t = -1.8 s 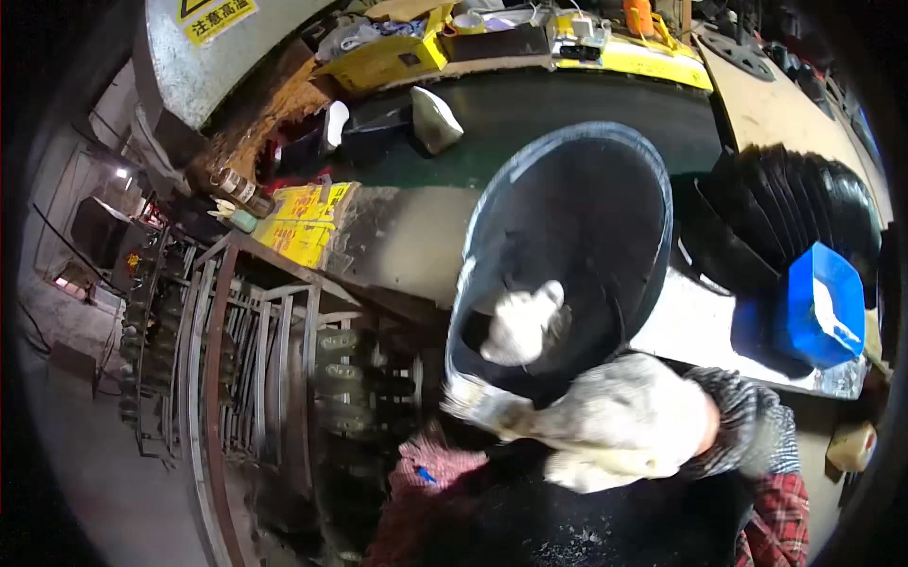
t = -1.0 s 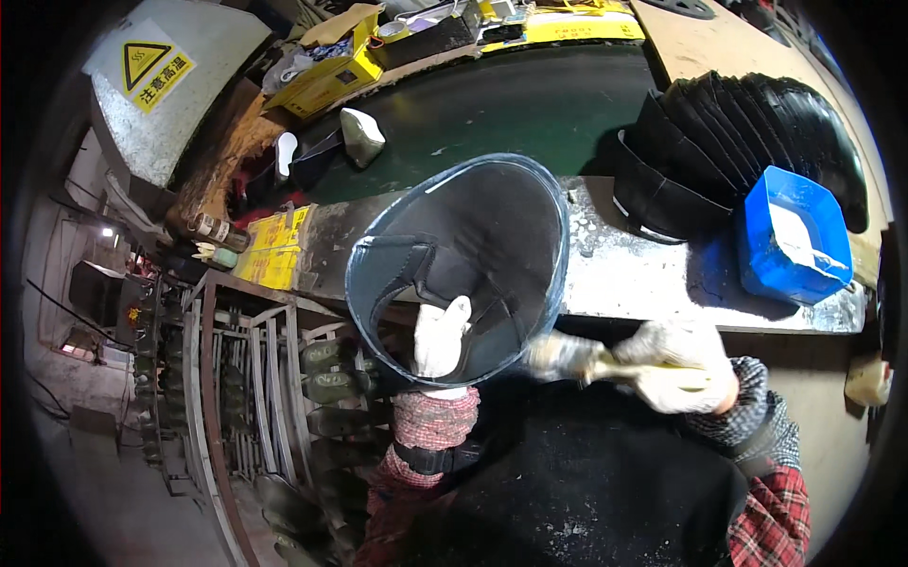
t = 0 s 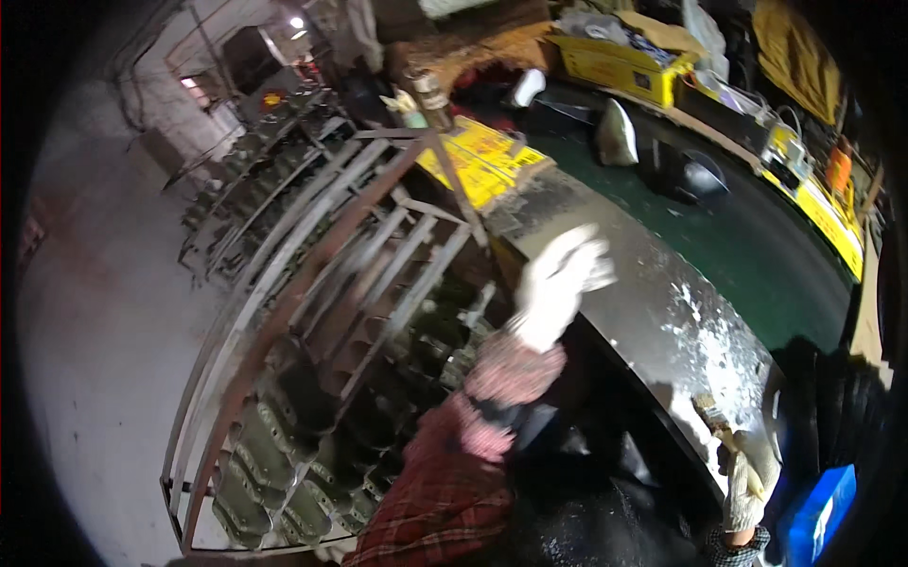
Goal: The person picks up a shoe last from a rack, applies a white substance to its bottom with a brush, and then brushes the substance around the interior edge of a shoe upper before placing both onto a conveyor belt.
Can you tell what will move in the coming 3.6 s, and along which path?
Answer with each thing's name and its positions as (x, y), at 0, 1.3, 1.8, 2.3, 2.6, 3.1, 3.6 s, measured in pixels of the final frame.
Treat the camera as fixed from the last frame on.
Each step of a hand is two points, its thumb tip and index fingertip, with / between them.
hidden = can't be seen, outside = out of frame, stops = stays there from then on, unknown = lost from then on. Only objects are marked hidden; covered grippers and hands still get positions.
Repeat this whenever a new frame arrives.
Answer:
wooden-handled glue brush: (725, 434) hidden (765, 455) (739, 403) (672, 448) (658, 485) (689, 410)
green shoe last with white sole: hidden (682, 410) (630, 385) (630, 396) (644, 398) (635, 388) (608, 387)
left hand: (577, 256)/(582, 237) (647, 417)/(676, 425) (577, 386)/(615, 437) (564, 387)/(612, 422) (582, 386)/(625, 407) (583, 383)/(624, 401) (548, 382)/(590, 404)

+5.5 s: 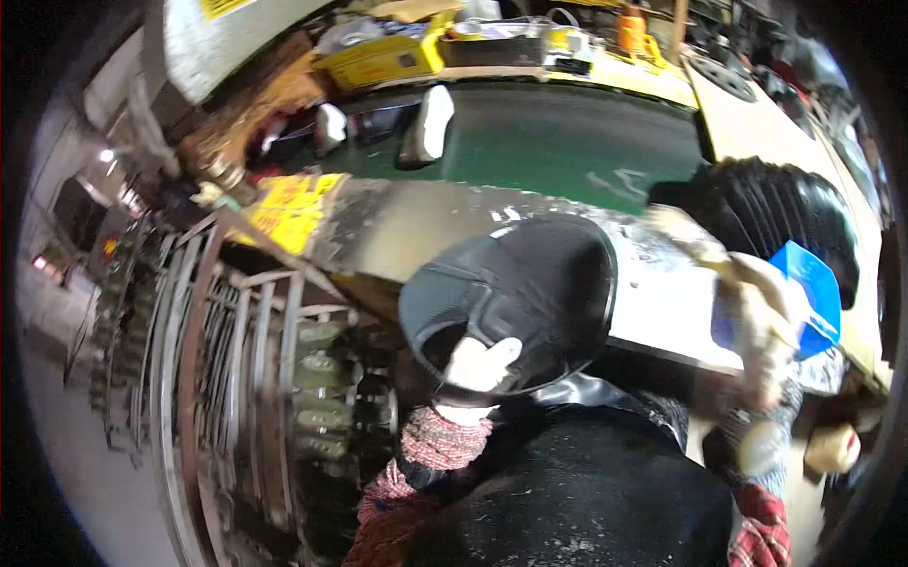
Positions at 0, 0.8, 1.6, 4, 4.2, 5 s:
wooden-handled glue brush: (717, 258) (500, 347) (693, 330) hidden (849, 360) (604, 252)
black shoe upper: (511, 305) (560, 247) (589, 277) (443, 124) stops
green shoe last with white sole: hidden hidden hidden (567, 318) (537, 335) (521, 330)
left hand: (517, 349)/(503, 305) (541, 317)/(535, 307) (570, 315)/(568, 281) (531, 344)/(572, 331) (489, 363)/(545, 373) (456, 356)/(515, 358)
right hand: (741, 290)/(743, 260) (529, 386)/(512, 343) (709, 365)/(707, 329) unknown

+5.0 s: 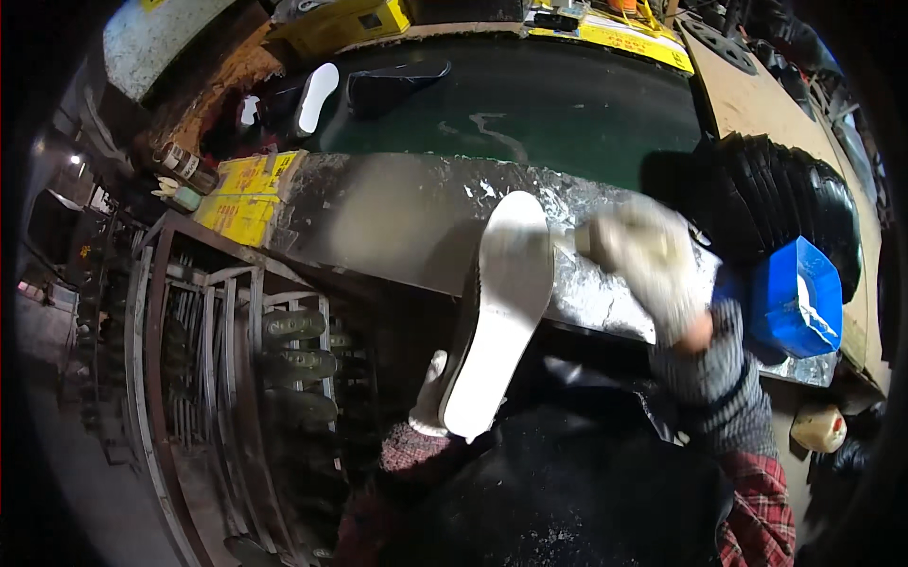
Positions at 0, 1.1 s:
wooden-handled glue brush: (596, 241) (551, 356)
green shoe last with white sole: (497, 315) (468, 290)
left hand: (426, 346)/(491, 347) (406, 317)/(476, 316)
right hand: (588, 240)/(580, 235) (581, 387)/(564, 373)

